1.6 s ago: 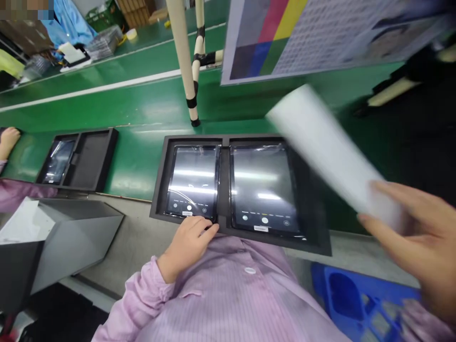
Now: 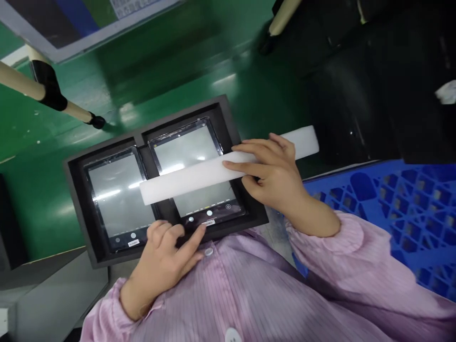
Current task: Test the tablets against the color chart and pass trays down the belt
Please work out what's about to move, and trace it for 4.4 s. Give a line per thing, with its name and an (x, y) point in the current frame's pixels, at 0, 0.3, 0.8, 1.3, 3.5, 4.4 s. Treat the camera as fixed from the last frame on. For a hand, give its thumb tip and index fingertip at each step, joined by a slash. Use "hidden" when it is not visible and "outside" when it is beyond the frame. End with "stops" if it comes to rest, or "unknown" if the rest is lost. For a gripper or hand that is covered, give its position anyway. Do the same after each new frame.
white foam strip: (229, 166) (231, 167) (246, 168) (237, 161) hidden (258, 162)
black foam tray: (160, 182) (160, 182) (173, 182) (168, 187) (169, 195) (165, 190)
black tablet: (120, 201) (120, 201) (120, 201) (120, 201) (137, 203) (118, 217)
black tablet: (194, 173) (194, 173) (194, 173) (194, 173) (195, 184) (204, 171)
left hand: (197, 247)/(201, 227) (131, 231)/(126, 214) (90, 210)/(93, 212) (77, 218)/(85, 210) (91, 230)/(94, 226) (88, 232)/(85, 227)

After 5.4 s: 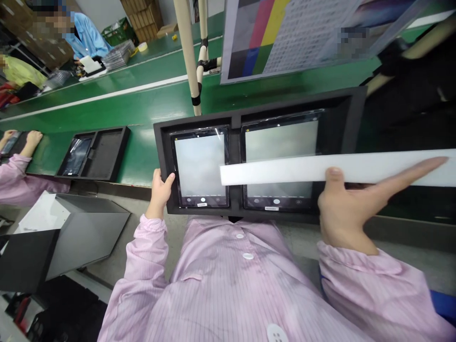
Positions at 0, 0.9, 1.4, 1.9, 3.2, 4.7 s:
white foam strip: (336, 169) (337, 172) (370, 176) (399, 178) (410, 155) (410, 155)
black foam tray: (246, 163) (230, 162) (234, 178) stops
black tablet: (202, 169) (195, 169) (195, 165) (195, 165) (206, 152) (296, 104)
black tablet: (280, 163) (270, 165) (259, 164) stops
left hand: (172, 172)/(167, 171) (167, 172)/(161, 168) (167, 166)/(163, 159) (204, 203)/(199, 189) (176, 168)/(170, 159) (256, 164)/(217, 130)
right hand: (320, 174)/(435, 159) (327, 171)/(417, 165) unknown

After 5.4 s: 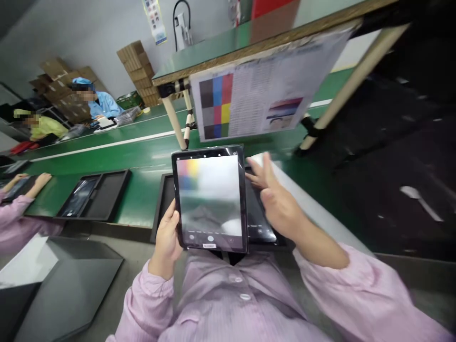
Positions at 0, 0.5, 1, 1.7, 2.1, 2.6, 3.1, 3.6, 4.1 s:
black tablet: (209, 199) (185, 206) (179, 208) stops
black tablet: (260, 219) (260, 219) (222, 211) (244, 160) (250, 156) (254, 159) (248, 189) (240, 203) (238, 204)
left hand: (176, 210)/(176, 199) (166, 203)/(166, 199) (203, 221)/(207, 209) (236, 209)/(189, 175) (241, 206)/(191, 174) (211, 194)/(194, 172) (204, 198)/(198, 185) (215, 205)/(211, 196) (174, 212)/(177, 203)
right hand: (261, 189)/(266, 154) (253, 212)/(262, 212) (241, 206)/(253, 188) (288, 171)/(250, 166) (295, 170)/(250, 164) (302, 173)/(255, 163) unknown

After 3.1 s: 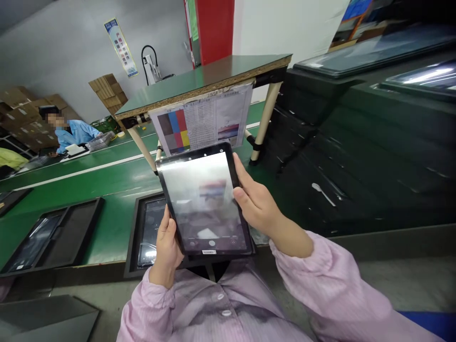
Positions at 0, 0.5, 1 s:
black tablet: (204, 202) (210, 215) (209, 216)
left hand: (173, 216)/(168, 203) (189, 220)/(186, 211) (151, 235)/(154, 225)

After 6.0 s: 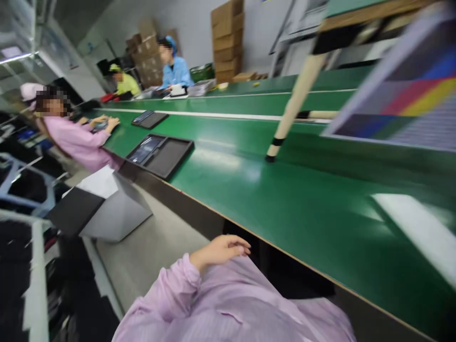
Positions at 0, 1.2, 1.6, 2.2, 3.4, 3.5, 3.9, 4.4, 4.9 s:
white foam strip: (424, 233) (424, 233) (424, 233) hidden (366, 231) (371, 230) (400, 247) (388, 237) (351, 221)
black foam tray: (160, 155) hidden (295, 214) (303, 229) (312, 223) stops
black tablet: (146, 149) hidden (246, 197) (253, 208) stops
clear protective film: hidden hidden (246, 196) (253, 210) (253, 210) (253, 210) (249, 210) (237, 208) (230, 212)
left hand: (247, 247)/(249, 248) (259, 242)/(267, 235) (216, 204)/(217, 194) (215, 214)/(215, 197) (238, 205)/(245, 194) (257, 195)/(265, 193) (253, 176)/(249, 176) (238, 173)/(233, 174) (237, 173)/(229, 175)

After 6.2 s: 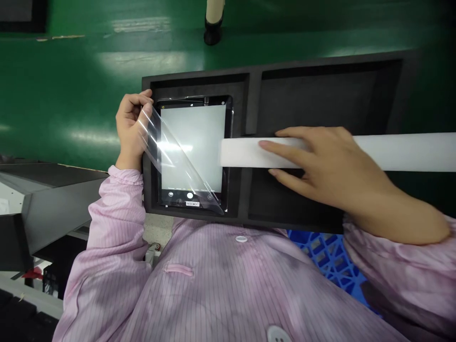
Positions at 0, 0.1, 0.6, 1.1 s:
white foam strip: (342, 153) (338, 154) (335, 152) (315, 152)
clear protective film: (175, 163) (173, 164) (172, 164) (192, 147)
left hand: (151, 105)/(147, 108) (149, 105)/(146, 108) (149, 103)/(148, 106) (178, 212)/(188, 199)
right hand: (275, 165)/(265, 146) (268, 162)/(246, 149) (265, 160)/(241, 153) (262, 160)/(242, 152)

